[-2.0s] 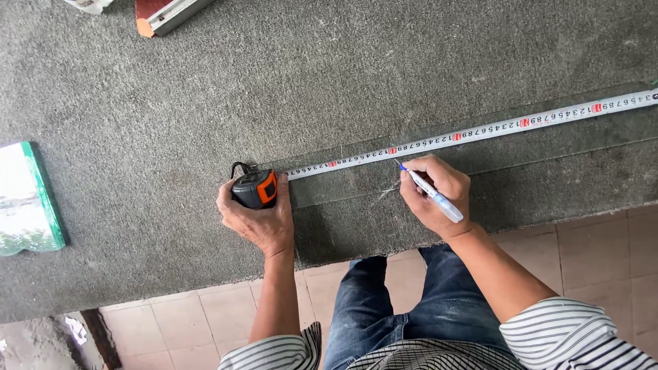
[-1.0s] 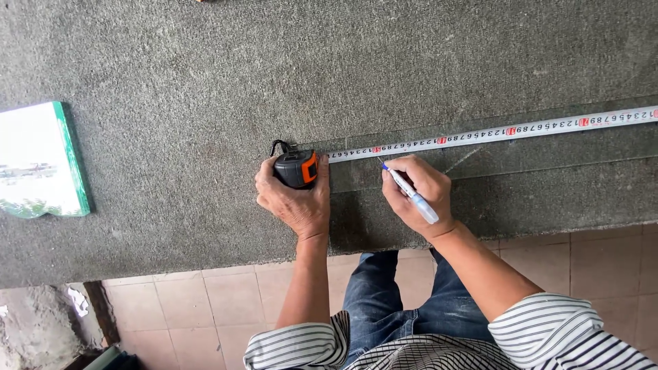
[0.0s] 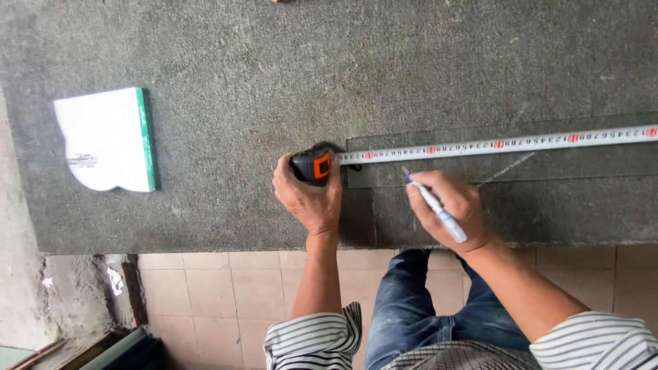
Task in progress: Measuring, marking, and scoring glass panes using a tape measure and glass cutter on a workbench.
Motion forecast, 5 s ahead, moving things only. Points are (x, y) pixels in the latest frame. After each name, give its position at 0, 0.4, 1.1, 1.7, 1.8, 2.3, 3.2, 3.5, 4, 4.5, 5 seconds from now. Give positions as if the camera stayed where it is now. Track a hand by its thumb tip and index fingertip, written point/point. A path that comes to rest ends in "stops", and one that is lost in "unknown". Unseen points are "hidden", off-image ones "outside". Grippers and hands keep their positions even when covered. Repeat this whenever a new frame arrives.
orange and black tape measure: (311, 168) (307, 166) (307, 168) (317, 161) (362, 190) outside outside outside outside outside outside
white and blue marker pen: (435, 206) (400, 199) (397, 197) (539, 284) (653, 312) outside outside outside outside outside outside
large red triangular set square: outside outside outside outside outside outside outside outside outside outside (569, 63)
left hand: (337, 159)/(289, 155) (336, 158)/(288, 156) (336, 160)/(288, 157) (334, 154)/(293, 155) (369, 176)/(326, 173) outside unknown
right hand: (412, 186)/(411, 181) (380, 181)/(378, 179) (379, 178)/(378, 176) (499, 267)/(491, 243) (606, 278)/(586, 256) outside outside unknown

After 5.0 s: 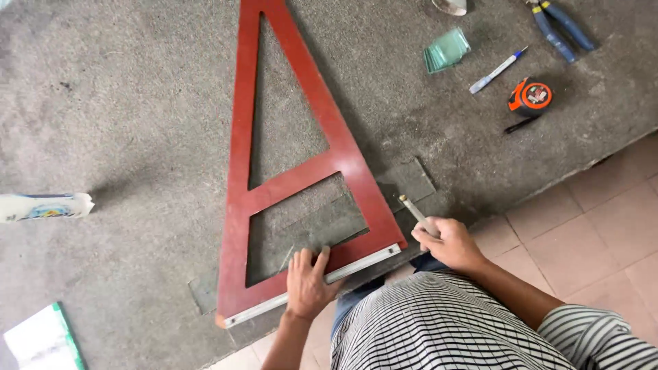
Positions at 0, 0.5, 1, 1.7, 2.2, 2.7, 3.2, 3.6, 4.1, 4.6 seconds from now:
large red triangular set square: (293, 181) (290, 172) (281, 165) (282, 164) (284, 164) (285, 165) (287, 165) (288, 164) (285, 164) (265, 193)
brass-capped glass cutter: (419, 218) (415, 217) (406, 199) (458, 204) (445, 203) (410, 200) (401, 202) (421, 229) (438, 237) (379, 247)
left hand: (348, 276)/(325, 250) (336, 271)/(299, 245) (333, 259)/(298, 239) (328, 261)/(292, 223) (331, 259)/(293, 219) (331, 259)/(293, 219) (331, 259)/(293, 219) (332, 261)/(294, 220) (333, 266)/(306, 242) (304, 293)/(279, 270)
right hand: (416, 233)/(420, 242) (397, 233)/(401, 229) (390, 214)/(392, 216) (431, 204)/(423, 214) (417, 202)/(415, 201) (389, 192)/(389, 192) (383, 193)/(387, 196) (400, 218)/(408, 222) (424, 234)/(418, 239) (360, 254)/(366, 272)

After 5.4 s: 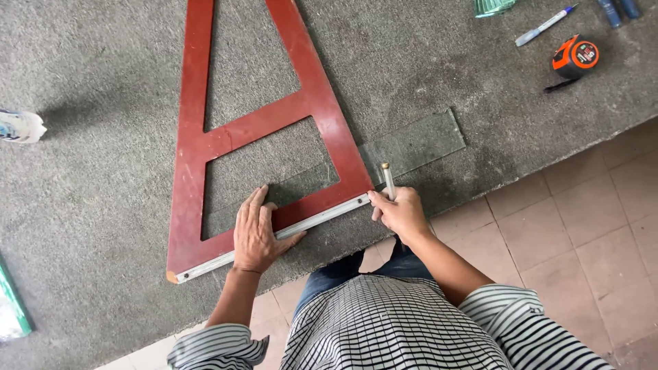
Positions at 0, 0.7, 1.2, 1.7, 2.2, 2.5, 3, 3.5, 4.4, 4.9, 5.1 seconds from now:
large red triangular set square: (256, 125) (253, 127) (252, 127) (253, 127) (255, 129) (252, 126) (250, 134) (221, 152) (208, 145) stops
brass-capped glass cutter: (391, 191) (434, 193) (393, 175) (387, 175) (388, 175) (397, 197) (413, 213) (355, 219) (344, 210) (342, 212) (364, 210)
left hand: (305, 230)/(275, 209) (305, 230)/(272, 206) (306, 231)/(267, 189) (305, 233)/(267, 190) (305, 232)/(272, 208) (303, 235)/(273, 211) (302, 243)/(272, 221) (268, 259)/(239, 236) (260, 248)/(229, 227) (262, 249)/(231, 228) (264, 250)/(232, 220)
right hand: (370, 194)/(371, 206) (413, 174)/(402, 189) (373, 165)/(375, 165) (369, 164)/(375, 167) (370, 163)/(378, 166) (378, 187)/(389, 190) (393, 210)/(389, 219) (335, 222)/(335, 233) (325, 213)/(328, 224) (327, 212)/(330, 230) (343, 200)/(342, 212)

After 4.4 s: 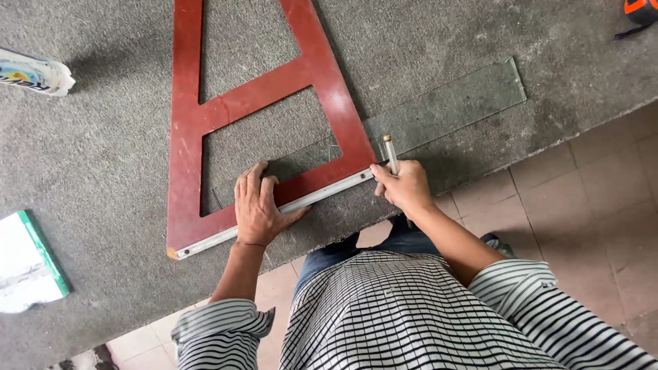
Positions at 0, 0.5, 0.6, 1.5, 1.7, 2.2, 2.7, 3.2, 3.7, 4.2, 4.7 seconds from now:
large red triangular set square: (254, 96) (255, 98) (256, 99) (255, 98) (253, 98) (253, 99) (259, 112) (261, 110) (223, 140) (218, 135) (216, 130)
brass-capped glass cutter: (394, 166) (394, 168) (423, 163) (398, 144) (395, 147) (417, 196) (454, 196) (409, 168) (366, 200) (363, 191) (360, 187)
left hand: (306, 207)/(275, 184) (306, 208)/(277, 185) (308, 210)/(278, 177) (311, 212)/(272, 165) (311, 213)/(272, 166) (311, 213)/(272, 166) (321, 220)/(280, 175) (315, 222)/(283, 198) (273, 250)/(243, 228) (296, 232)/(260, 203) (299, 224)/(267, 200)
right hand: (374, 170)/(376, 182) (378, 168)/(381, 186) (401, 151)/(396, 167) (379, 134)/(384, 136) (376, 135)/(383, 137) (395, 182)/(402, 187) (438, 203)/(430, 210) (391, 174)/(390, 191) (344, 209)/(349, 210) (340, 197)/(341, 207) (338, 190)/(339, 205)

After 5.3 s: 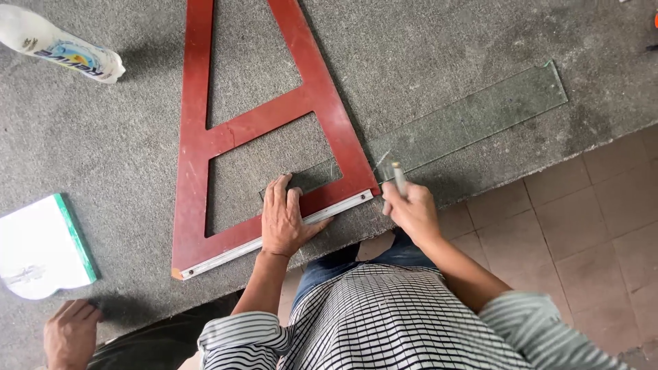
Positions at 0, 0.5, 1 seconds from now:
brass-capped glass cutter: (400, 185) (416, 173) (391, 168)
left hand: (330, 219)/(300, 195) (329, 217)/(299, 195) (330, 222)/(295, 177)
right hand: (387, 187)/(385, 207) (390, 168)/(389, 162) (373, 160)/(379, 161)

